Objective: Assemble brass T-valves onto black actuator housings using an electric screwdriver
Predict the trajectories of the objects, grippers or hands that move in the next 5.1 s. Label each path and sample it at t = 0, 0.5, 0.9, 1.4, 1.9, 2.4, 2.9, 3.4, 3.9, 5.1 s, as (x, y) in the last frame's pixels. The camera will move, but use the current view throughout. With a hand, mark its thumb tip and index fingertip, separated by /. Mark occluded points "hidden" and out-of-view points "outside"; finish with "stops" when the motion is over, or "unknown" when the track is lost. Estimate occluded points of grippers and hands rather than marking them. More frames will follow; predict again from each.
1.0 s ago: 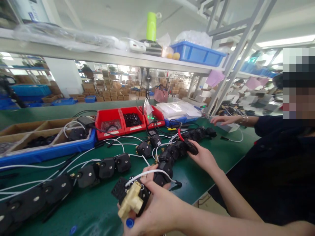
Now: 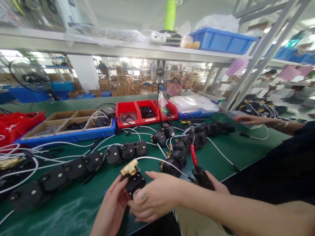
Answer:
black actuator with brass T-valve and white cable: (133, 177) (110, 194) (119, 190) (129, 189) (126, 188) (136, 184) (135, 180) (135, 182) (132, 187) (140, 176)
black actuator housing cover: (136, 187) (111, 210) (121, 202) (126, 203) (124, 200) (128, 199) (127, 195) (130, 198) (129, 204) (132, 201)
black electric screwdriver with red-taped cord: (203, 180) (199, 194) (195, 196) (174, 168) (185, 178) (188, 180) (181, 172) (180, 164) (158, 165) (156, 162)
left hand: (129, 177)/(129, 171) (100, 188)/(108, 182) (118, 191)/(117, 182) (127, 195)/(121, 187) (124, 199)/(114, 189) (136, 197)/(122, 194) (125, 201)/(132, 169) (128, 203)/(131, 178) (131, 202)/(130, 186) (135, 203)/(132, 189)
right hand: (138, 175)/(140, 182) (181, 194)/(186, 188) (195, 177)/(181, 178) (188, 143)/(166, 151) (208, 156)/(178, 161) (207, 163)/(183, 165) (168, 160)/(173, 164) (169, 167)/(181, 167) (151, 175)/(159, 162) (135, 209)/(139, 188)

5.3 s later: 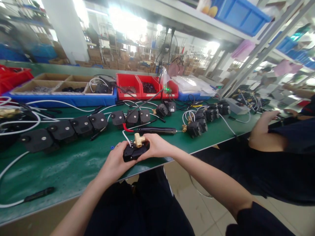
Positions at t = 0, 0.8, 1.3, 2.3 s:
right hand: (137, 162)/(141, 148) (138, 160)/(137, 146) (138, 161)/(137, 146) (139, 161)/(136, 143)

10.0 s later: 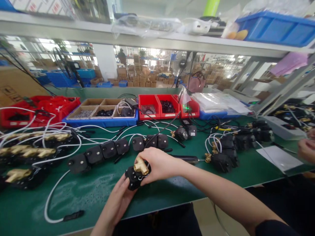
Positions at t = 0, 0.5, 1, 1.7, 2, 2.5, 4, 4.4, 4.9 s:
black actuator with brass T-valve and white cable: (138, 171) (139, 184) (140, 184) (148, 169) (144, 164) (135, 170) (123, 170) stops
black actuator housing cover: (134, 184) (132, 193) (133, 192) (137, 188) stops
left hand: (127, 177)/(133, 169) (139, 190)/(137, 177) (140, 189)/(137, 177) (142, 192)/(138, 175) (137, 181)/(131, 163) (118, 172)/(128, 157) (115, 162)/(119, 159) (115, 163)/(123, 157) (115, 165)/(122, 158)
right hand: (140, 185)/(139, 167) (140, 191)/(139, 177) (141, 190)/(140, 178) (149, 181)/(147, 166) (146, 178)/(146, 162) (140, 180)/(140, 168) (118, 159)/(116, 150) (132, 164)/(127, 157) (135, 167)/(130, 162)

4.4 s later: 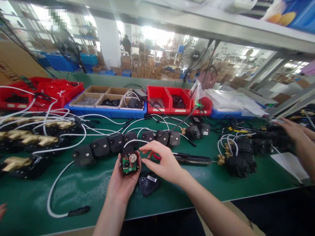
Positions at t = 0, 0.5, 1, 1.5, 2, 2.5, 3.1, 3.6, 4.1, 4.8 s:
black actuator with brass T-valve and white cable: (129, 162) (129, 164) (130, 164) (129, 164) (127, 165) (129, 166) (128, 164) (132, 162) (130, 158) (145, 160)
black actuator housing cover: (149, 184) (149, 184) (149, 184) (149, 184) (149, 184) (149, 184) (149, 184) (149, 183) (158, 167) (162, 166)
left hand: (122, 157)/(130, 151) (121, 159)/(128, 152) (121, 158)/(127, 153) (121, 157)/(126, 151) (120, 158)/(127, 150) (121, 158)/(127, 153) (122, 154)/(127, 152) (132, 148)/(127, 151) (121, 142)/(128, 142) (144, 141)/(140, 145)
right hand: (143, 160)/(138, 153) (146, 164)/(141, 159) (136, 155)/(138, 156) (138, 157)/(138, 157) (137, 161)/(137, 157) (136, 161)/(137, 157) (151, 168)/(148, 165) (154, 196)/(146, 170) (151, 179)/(153, 161) (158, 181)/(158, 159)

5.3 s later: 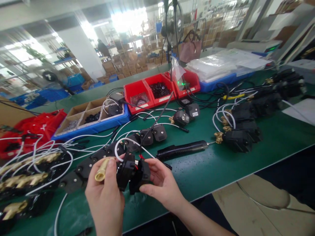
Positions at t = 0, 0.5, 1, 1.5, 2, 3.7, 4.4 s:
black actuator with brass T-valve and white cable: (123, 172) (123, 175) (121, 176) (120, 174) (138, 198) (149, 196) (149, 196)
black actuator housing cover: (140, 176) (136, 174) (134, 174) (131, 171) (149, 189) (139, 200) (139, 200)
right hand: (137, 193)/(141, 165) (132, 195)/(138, 166) (127, 194)/(135, 167) (123, 196)/(134, 164) (165, 193)/(151, 178) unknown

